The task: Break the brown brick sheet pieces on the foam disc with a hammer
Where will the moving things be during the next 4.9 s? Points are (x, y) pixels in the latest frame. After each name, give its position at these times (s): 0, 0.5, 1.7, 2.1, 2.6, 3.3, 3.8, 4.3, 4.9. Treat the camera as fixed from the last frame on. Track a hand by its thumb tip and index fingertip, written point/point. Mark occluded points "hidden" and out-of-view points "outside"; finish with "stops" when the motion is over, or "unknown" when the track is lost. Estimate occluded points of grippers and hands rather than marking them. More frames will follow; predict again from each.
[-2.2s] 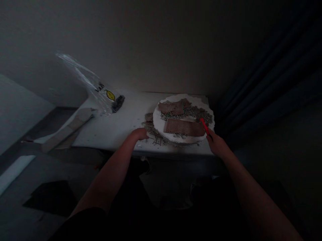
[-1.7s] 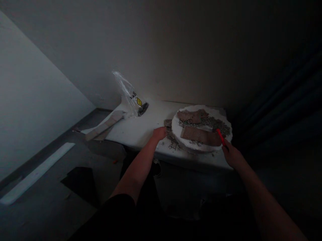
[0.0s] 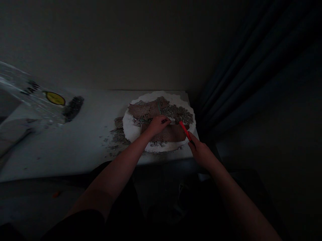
red-handled hammer: (185, 129) (185, 129) (183, 124) (182, 125) (181, 126) (180, 124) (183, 122) (182, 124) (181, 127)
left hand: (170, 121)/(169, 124) (170, 121)/(170, 124) (171, 123)/(170, 125) (170, 123)/(170, 125) (170, 124)/(170, 125) (171, 124)/(170, 125) (170, 124)/(170, 126) (170, 125)/(170, 127) (160, 118)/(163, 112)

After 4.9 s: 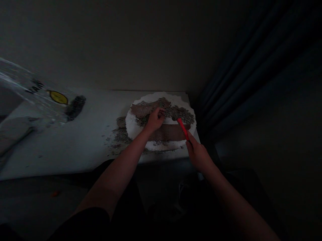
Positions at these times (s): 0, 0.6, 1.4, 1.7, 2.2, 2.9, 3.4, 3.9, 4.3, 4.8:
red-handled hammer: (183, 127) (184, 130) (181, 133) (180, 132) (183, 131) (191, 129) (191, 129) (191, 124) (188, 122) (187, 122)
left hand: (162, 117)/(165, 112) (116, 127)/(114, 127) (124, 144)/(126, 140) (137, 128)/(138, 126) (169, 129)/(170, 130) (173, 122)/(171, 125) stops
right hand: (186, 144)/(185, 131) (187, 144)/(186, 132) (185, 145)/(182, 134) (185, 145)/(183, 133) (187, 144)/(184, 132) (193, 141)/(192, 131) (194, 141)/(192, 131) (195, 140)/(193, 128) (191, 140)/(190, 127) (189, 141)/(189, 128)

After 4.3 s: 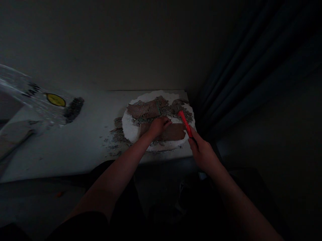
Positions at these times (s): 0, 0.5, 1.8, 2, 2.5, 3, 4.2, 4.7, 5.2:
red-handled hammer: (185, 121) (183, 121) (181, 125) (181, 126) (182, 122) (183, 123) (189, 127) (180, 131) (180, 131)
left hand: (171, 123)/(170, 124) (170, 123)/(170, 124) (171, 124)/(170, 125) (171, 123)/(170, 125) (171, 124)/(170, 125) (171, 124)/(170, 125) (120, 116)/(119, 114) (133, 146)/(131, 143) (128, 148)/(130, 145)
right hand: (188, 141)/(187, 127) (186, 141)/(186, 128) (186, 141)/(185, 128) (186, 142)/(186, 128) (185, 142)/(185, 128) (185, 142)/(185, 128) (192, 140)/(190, 129) (184, 144)/(182, 132) (184, 144)/(182, 132)

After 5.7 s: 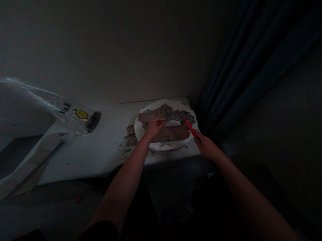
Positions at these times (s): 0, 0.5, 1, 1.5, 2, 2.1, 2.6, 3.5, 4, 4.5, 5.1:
red-handled hammer: (191, 128) (193, 128) (193, 128) (193, 129) (188, 123) (189, 122) (189, 120) (186, 123) (187, 123) (185, 130) (187, 124)
left hand: (164, 123)/(164, 121) (177, 123)/(177, 123) (177, 124)/(177, 123) (177, 124)/(177, 124) (178, 124)/(176, 118) (177, 124)/(176, 118) (177, 125)/(175, 118) (178, 125)/(175, 119) (177, 126)/(176, 118) (177, 138)/(176, 122) (173, 142)/(176, 123)

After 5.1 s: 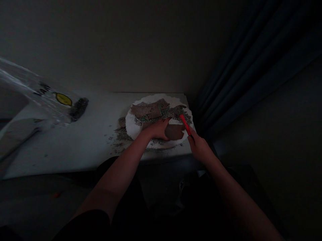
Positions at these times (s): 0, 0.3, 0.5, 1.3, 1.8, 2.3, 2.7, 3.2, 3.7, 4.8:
red-handled hammer: (185, 123) (180, 130) (179, 130) (188, 127) (186, 129) (185, 128) (185, 128) (185, 128) (185, 128) (188, 121)
left hand: (169, 140)/(173, 121) (136, 121)/(134, 114) (126, 143)/(123, 142) (156, 119)/(156, 116) (172, 122)/(172, 122) (170, 120)/(170, 120) (173, 125)/(175, 122) (172, 128)/(173, 130) (171, 123)/(170, 124) (171, 125)/(172, 125)
right hand: (188, 138)/(187, 127) (184, 142)/(182, 132) (183, 142)/(181, 132) (190, 138)/(189, 128) (189, 140)/(188, 130) (189, 140)/(188, 130) (189, 140)/(187, 130) (189, 141)/(187, 130) (189, 141)/(187, 130) (191, 137)/(189, 125)

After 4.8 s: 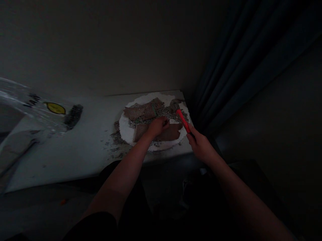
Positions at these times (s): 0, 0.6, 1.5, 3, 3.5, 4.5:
red-handled hammer: (183, 119) (180, 120) (180, 119) (178, 122) (176, 128) (185, 124)
left hand: (167, 124)/(168, 124) (168, 124)/(168, 125) (168, 125)/(168, 124) (167, 126)/(167, 125) (161, 120)/(164, 114) (123, 153)/(122, 152)
right hand: (187, 136)/(185, 123) (185, 137)/(183, 124) (184, 138)/(183, 125) (183, 140)/(182, 126) (181, 142)/(180, 129) (188, 136)/(185, 126)

